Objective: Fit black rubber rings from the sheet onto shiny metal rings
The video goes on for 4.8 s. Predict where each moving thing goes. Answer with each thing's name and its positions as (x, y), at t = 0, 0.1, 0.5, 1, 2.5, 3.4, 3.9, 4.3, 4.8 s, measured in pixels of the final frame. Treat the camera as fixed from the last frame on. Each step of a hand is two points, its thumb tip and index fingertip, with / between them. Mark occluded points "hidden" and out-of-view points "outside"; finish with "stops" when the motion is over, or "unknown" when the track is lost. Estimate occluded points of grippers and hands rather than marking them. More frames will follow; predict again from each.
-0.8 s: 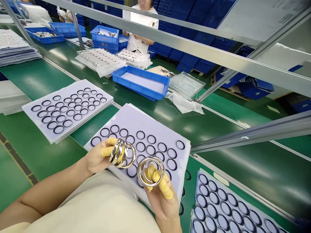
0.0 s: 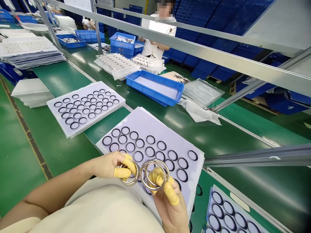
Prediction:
bunch of shiny metal rings: (129, 173) (129, 173) (131, 172) (129, 172) (118, 145) (118, 167) (114, 163) (115, 176) (107, 165)
small bunch of shiny metal rings: (155, 174) (153, 171) (153, 165) (150, 164) hidden (109, 154) (113, 158) (125, 156) (135, 160)
left hand: (132, 173)/(137, 181) (134, 175)/(136, 182) (138, 169)/(129, 177) (135, 171)/(127, 179) (114, 142)/(122, 134) (125, 159)/(132, 158) (118, 152)/(124, 159) (119, 168)/(123, 173) (116, 157)/(118, 167)
right hand: (166, 184)/(160, 186) (163, 183)/(157, 185) (167, 179)/(157, 184) (166, 180)/(156, 183) (127, 147)/(121, 149) (147, 175)/(137, 179) (142, 180)/(135, 183) (148, 180)/(144, 180) (156, 185)/(146, 188)

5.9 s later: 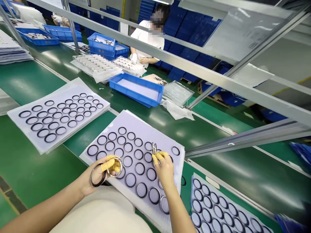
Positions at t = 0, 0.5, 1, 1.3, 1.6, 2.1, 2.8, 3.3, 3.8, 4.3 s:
bunch of shiny metal rings: (108, 171) (108, 176) (110, 173) (106, 170) (109, 169) (113, 170) (101, 178) (100, 170) (112, 158) (110, 157)
small bunch of shiny metal rings: (154, 149) (160, 162) (163, 143) (163, 142) (154, 138) stops
shiny metal ring with black rim: hidden hidden hidden hidden hidden hidden (127, 159) (145, 131) (132, 130) (132, 130)
left hand: (116, 159)/(120, 161) (116, 163)/(120, 163) (117, 160)/(122, 161) (114, 157)/(118, 159) (117, 154)/(125, 154) (124, 155)/(128, 157) (110, 172)/(109, 168) (98, 163)/(102, 160) (105, 152)/(111, 144) (103, 157)/(108, 144)
right hand: (154, 155)/(155, 156) (170, 167)/(165, 173) (162, 148)/(160, 149) (161, 144)/(162, 144) (150, 140)/(149, 142) (132, 176)/(131, 178) (136, 166)/(129, 171) (143, 133)/(144, 134) (123, 160)/(121, 163) (120, 158)/(118, 165)

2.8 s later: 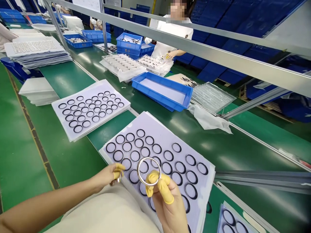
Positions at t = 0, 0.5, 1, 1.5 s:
bunch of shiny metal rings: (117, 177) (118, 171) (133, 165) (131, 164)
shiny metal ring with black rim: (149, 172) (166, 137) (156, 138) (156, 138)
left hand: (125, 174)/(125, 169) (116, 163)/(120, 161) (127, 157)/(132, 150) (124, 162)/(130, 149)
right hand: (160, 182)/(150, 185) (164, 139)/(165, 140) (144, 170)/(141, 173) (142, 168)/(138, 174)

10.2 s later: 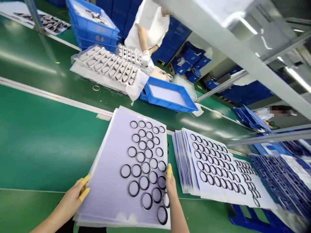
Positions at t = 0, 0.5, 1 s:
right hand: (167, 168)/(166, 163) (170, 160)/(171, 155) (165, 156)/(166, 153)

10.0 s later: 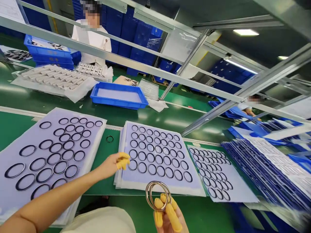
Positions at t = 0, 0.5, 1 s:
pair of shiny metal rings: hidden (172, 163) (203, 161)
left hand: (127, 159)/(128, 158) (167, 155)/(162, 155) (201, 154)/(195, 155)

